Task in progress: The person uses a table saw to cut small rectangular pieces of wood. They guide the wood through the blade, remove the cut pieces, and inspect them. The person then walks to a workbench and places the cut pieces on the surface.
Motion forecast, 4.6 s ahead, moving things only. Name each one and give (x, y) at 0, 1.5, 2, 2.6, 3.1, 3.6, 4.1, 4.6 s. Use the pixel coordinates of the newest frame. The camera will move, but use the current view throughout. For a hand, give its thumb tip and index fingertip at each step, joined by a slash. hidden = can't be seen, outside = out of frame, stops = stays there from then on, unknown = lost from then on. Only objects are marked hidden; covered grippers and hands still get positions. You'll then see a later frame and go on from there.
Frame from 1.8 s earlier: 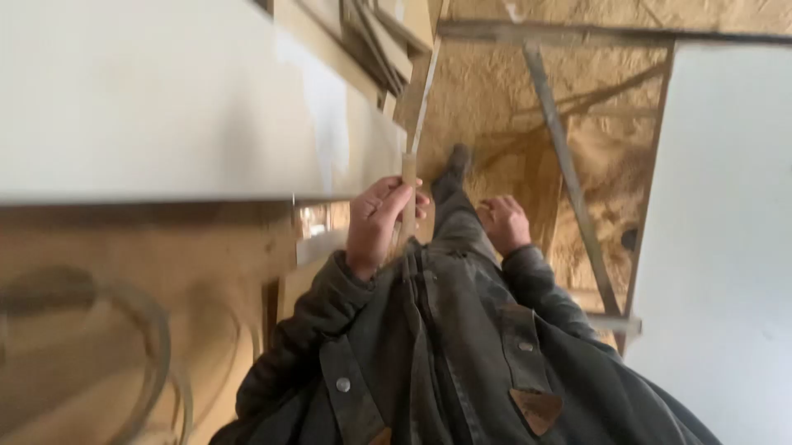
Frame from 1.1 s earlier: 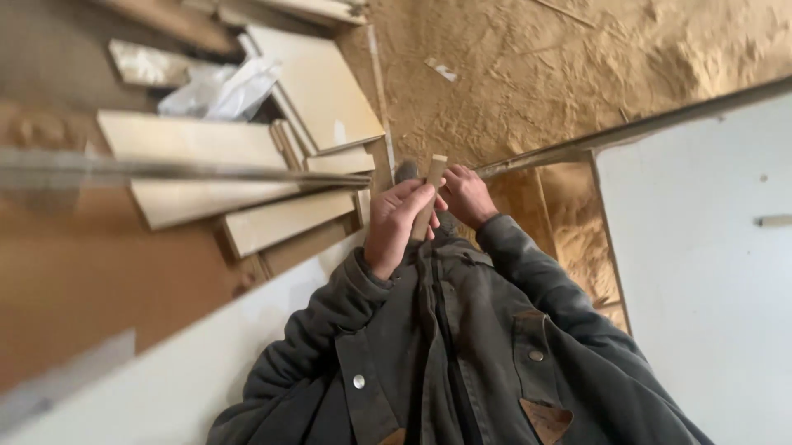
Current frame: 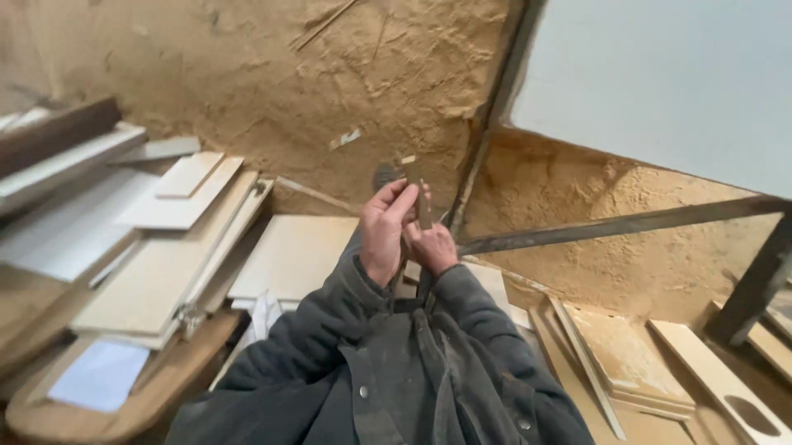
small thin wooden strip: (416, 192) outside outside outside outside outside outside outside
left hand: (407, 193)/(417, 187) outside outside outside outside outside outside outside
right hand: (406, 235)/(412, 233) outside outside outside outside outside outside outside

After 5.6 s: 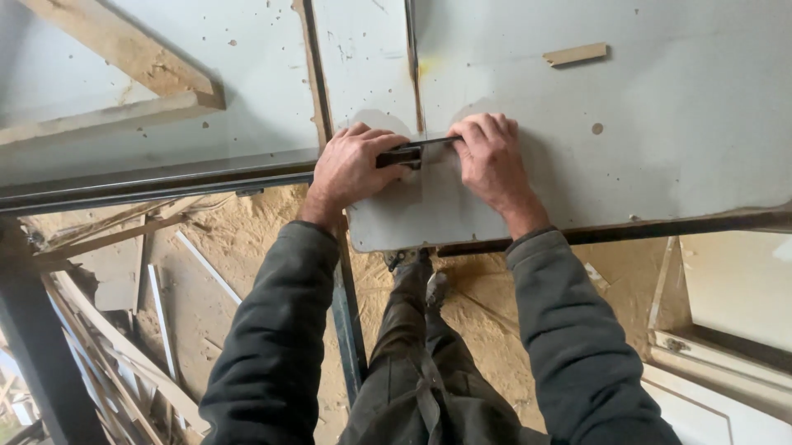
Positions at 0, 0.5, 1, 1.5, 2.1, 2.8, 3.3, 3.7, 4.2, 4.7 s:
small thin wooden strip: (438, 141) (435, 110) (435, 100) (437, 87) (438, 80) (435, 74) stops
sliding saw carriage with black metal fence: (210, 180) (204, 153) (193, 142) (191, 134) (192, 129) (190, 122) stops
left hand: (405, 173)/(404, 141) (403, 145)/(403, 111) (401, 133)/(403, 101) (403, 121)/(404, 92) (402, 116)/(405, 88) (404, 108)/(404, 81) stops
right hand: (454, 142)/(453, 133) (457, 114)/(451, 104) (452, 102)/(448, 95) (455, 88)/(453, 81) (454, 81)/(452, 75) (455, 73)/(452, 67) stops

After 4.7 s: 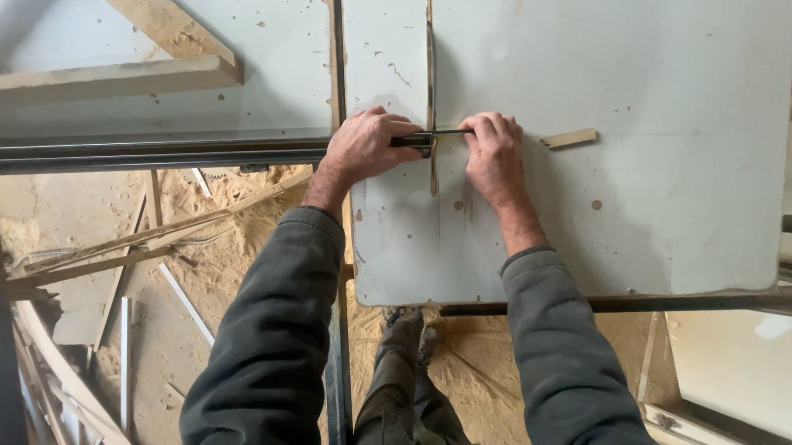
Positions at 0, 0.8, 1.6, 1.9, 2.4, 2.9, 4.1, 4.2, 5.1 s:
sliding saw carriage with black metal fence: (215, 152) (217, 149) (217, 148) (217, 146) (215, 146) (216, 145) (232, 136) (232, 139) (226, 147)

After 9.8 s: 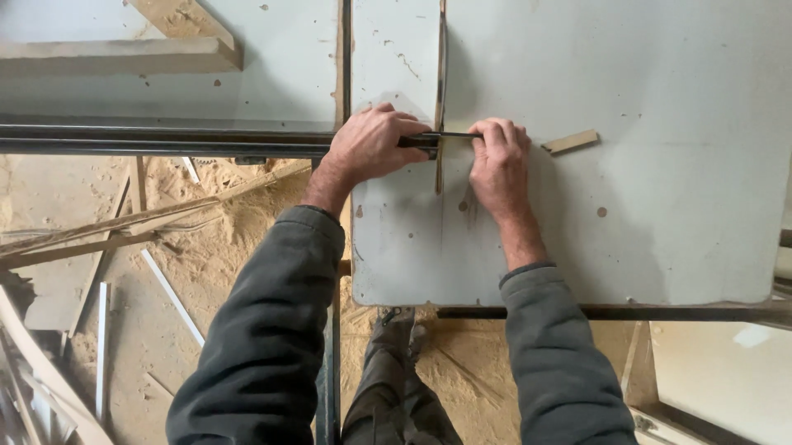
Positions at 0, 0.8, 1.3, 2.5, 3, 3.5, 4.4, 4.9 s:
small thin wooden strip: (457, 135) (492, 174) (485, 176) (477, 182) (473, 140) (461, 142) (463, 136) (463, 131)
left hand: (425, 160)/(428, 130) (431, 170)/(415, 143) (433, 169)/(416, 141) (432, 170)/(415, 141) (429, 171)/(417, 134) (432, 171)/(429, 141) (433, 162)/(430, 135) (433, 156)/(428, 132)
right hand: (478, 136)/(475, 130) (520, 176)/(514, 169) (511, 175)/(503, 170) (500, 181)/(489, 184) (489, 141)/(489, 136) (482, 144)/(481, 138) (479, 137)/(477, 132) (481, 134)/(477, 127)

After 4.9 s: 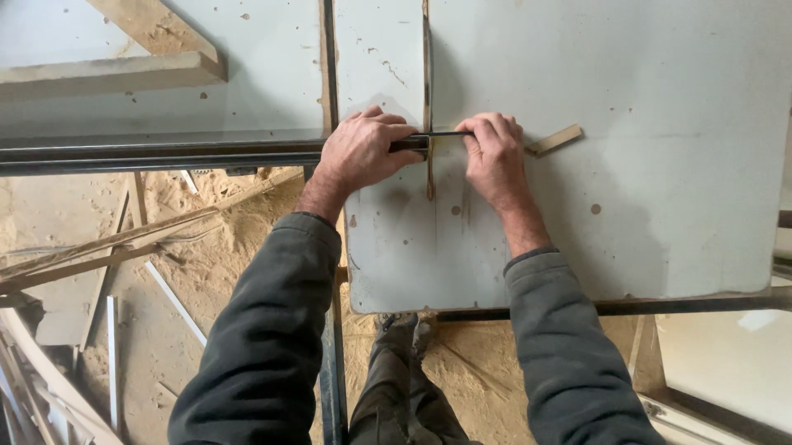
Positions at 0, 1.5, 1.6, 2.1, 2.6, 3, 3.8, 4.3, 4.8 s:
small thin wooden strip: (448, 133) (447, 125) (446, 127) (447, 125) (447, 121) stops
sliding saw carriage with black metal fence: (213, 155) (209, 146) (209, 147) (209, 146) (210, 142) stops
left hand: (419, 161)/(414, 136) (419, 154)/(413, 132) (420, 154)/(414, 132) (418, 153)/(412, 131) (419, 148)/(413, 128) stops
right hand: (466, 135)/(462, 128) (465, 126)/(460, 124) (465, 126)/(459, 124) (464, 125)/(459, 121) (465, 122)/(460, 118) stops

